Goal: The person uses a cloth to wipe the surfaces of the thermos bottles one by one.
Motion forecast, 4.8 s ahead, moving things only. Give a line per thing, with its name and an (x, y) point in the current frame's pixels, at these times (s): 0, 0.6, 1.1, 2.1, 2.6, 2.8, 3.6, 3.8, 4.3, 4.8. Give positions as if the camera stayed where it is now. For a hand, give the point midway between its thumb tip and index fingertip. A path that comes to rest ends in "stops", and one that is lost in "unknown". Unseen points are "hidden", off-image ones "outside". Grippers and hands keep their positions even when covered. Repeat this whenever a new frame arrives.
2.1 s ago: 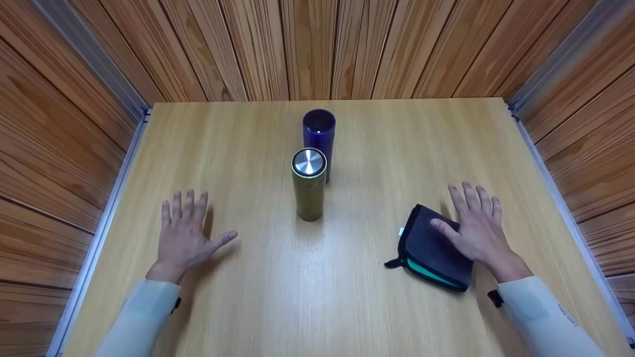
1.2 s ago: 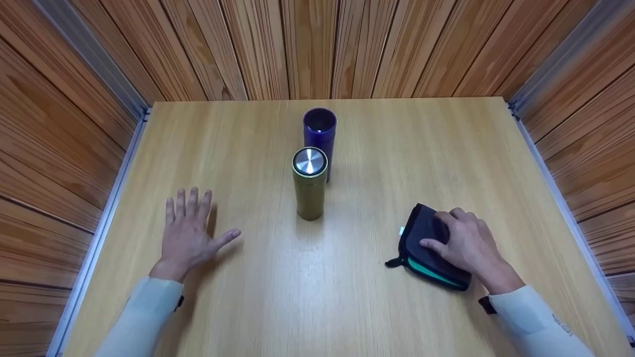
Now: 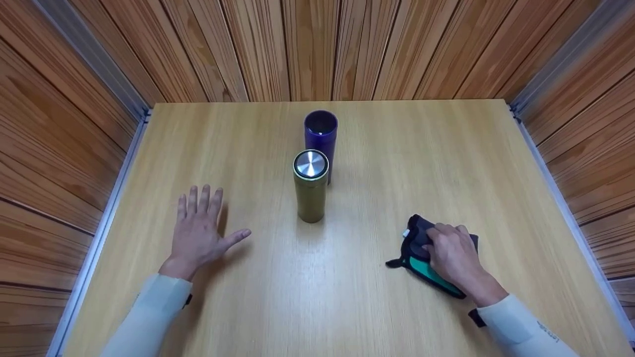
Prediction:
gold thermos with silver lid: (311, 186) (311, 186) (311, 186) (311, 186) (311, 186) (312, 185) (317, 193) (318, 196) (324, 208) (328, 215)
dark gray and green cloth: (435, 256) (428, 253) (422, 251) (416, 250) (415, 250) (414, 250) (409, 248) (406, 250) (401, 249) (384, 245)
right hand: (432, 245) (434, 238) (428, 235) (423, 234) (421, 234) (420, 234) (415, 233) (414, 234) (409, 234) (395, 231)

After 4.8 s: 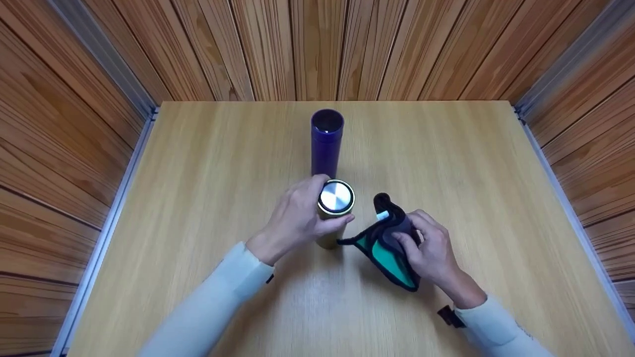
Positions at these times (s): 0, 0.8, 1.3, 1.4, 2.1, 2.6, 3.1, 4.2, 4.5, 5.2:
dark gray and green cloth: (388, 243) (351, 227) (348, 226) (348, 226) (355, 224) (350, 232) (344, 233) (351, 230) (347, 235) (353, 221)
right hand: (399, 229) (362, 212) (352, 205) (353, 203) (361, 198) (357, 211) (352, 217) (363, 207) (360, 217) (362, 195)

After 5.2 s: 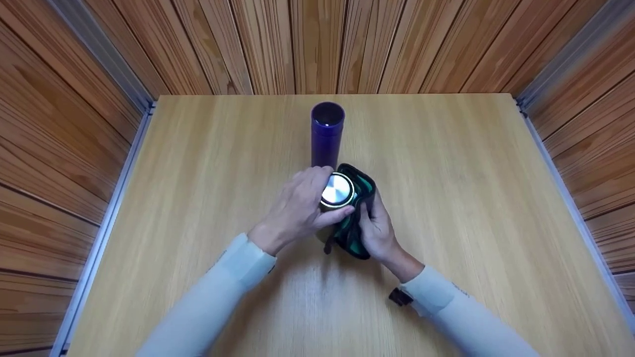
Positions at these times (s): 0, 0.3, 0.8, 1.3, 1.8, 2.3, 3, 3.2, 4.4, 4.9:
dark gray and green cloth: (354, 215) (358, 215) (349, 226) (345, 232) (347, 235) (345, 234) (350, 232) (350, 232) (347, 246) (360, 221)
right hand: (364, 189) (366, 188) (361, 202) (349, 218) (354, 224) (350, 221) (358, 209) (360, 206) (363, 218) (367, 198)

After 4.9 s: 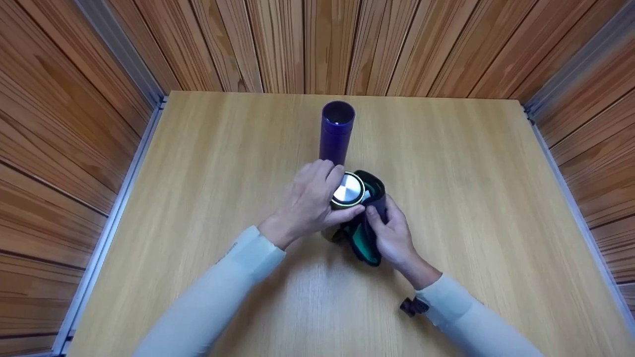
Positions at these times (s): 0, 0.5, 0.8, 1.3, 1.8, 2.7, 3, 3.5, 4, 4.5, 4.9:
dark gray and green cloth: (365, 220) (370, 197) (368, 197) (367, 207) (368, 202) (366, 210) (368, 208) (363, 224) (369, 207) (365, 219) (363, 228)
right hand: (373, 197) (364, 173) (357, 171) (356, 184) (355, 182) (354, 184) (357, 182) (348, 192) (356, 184) unknown

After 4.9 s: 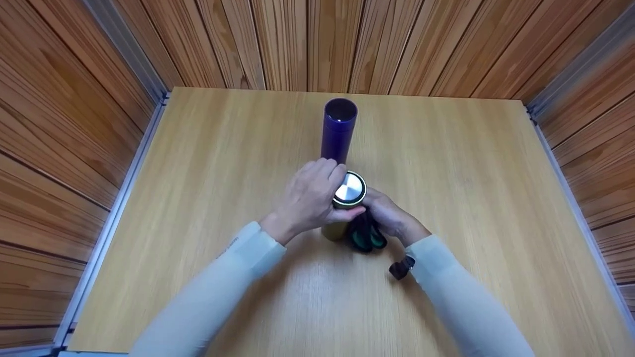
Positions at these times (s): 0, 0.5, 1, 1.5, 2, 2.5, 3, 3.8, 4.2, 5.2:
gold thermos with silver lid: (342, 205) (345, 204) (345, 204) (342, 197) (341, 192) (344, 190) (343, 189) (345, 190) (346, 190) (341, 184)
dark gray and green cloth: (364, 226) (366, 229) (361, 231) (355, 224) (350, 217) (351, 220) (351, 216) (351, 222) (353, 217) (347, 220)
left hand: (359, 195) (360, 192) (359, 190) (355, 181) (353, 177) (355, 174) (354, 173) (357, 177) (359, 177) (354, 172)
right hand: (351, 190) (371, 193) (376, 211) (360, 213) (358, 198) (364, 203) (358, 201) (360, 209) (361, 203) (355, 210)

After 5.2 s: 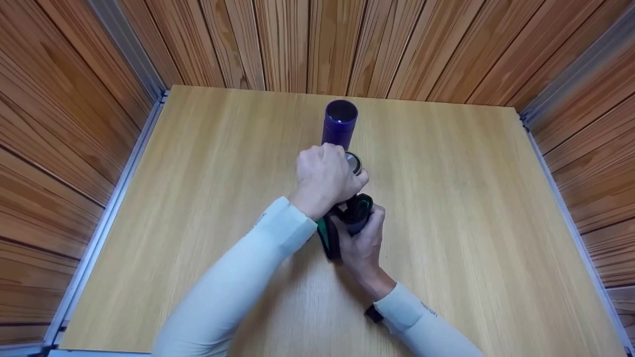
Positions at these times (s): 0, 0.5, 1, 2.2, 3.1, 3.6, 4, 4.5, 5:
gold thermos with silver lid: (340, 184) (337, 181) (338, 182) (338, 184) (336, 183) (339, 186) (343, 191) (349, 197) (347, 199)
dark gray and green cloth: (345, 220) (339, 217) (338, 226) (343, 231) (342, 231) (349, 235) (358, 237) (364, 230) (370, 222)
left hand: (353, 173) (348, 170) (347, 170) (345, 171) (341, 171) (345, 174) (351, 176) (361, 179) (362, 183)
right hand: (352, 210) (345, 206) (349, 213) (351, 216) (350, 216) (357, 220) (363, 221) (368, 217) (378, 208)

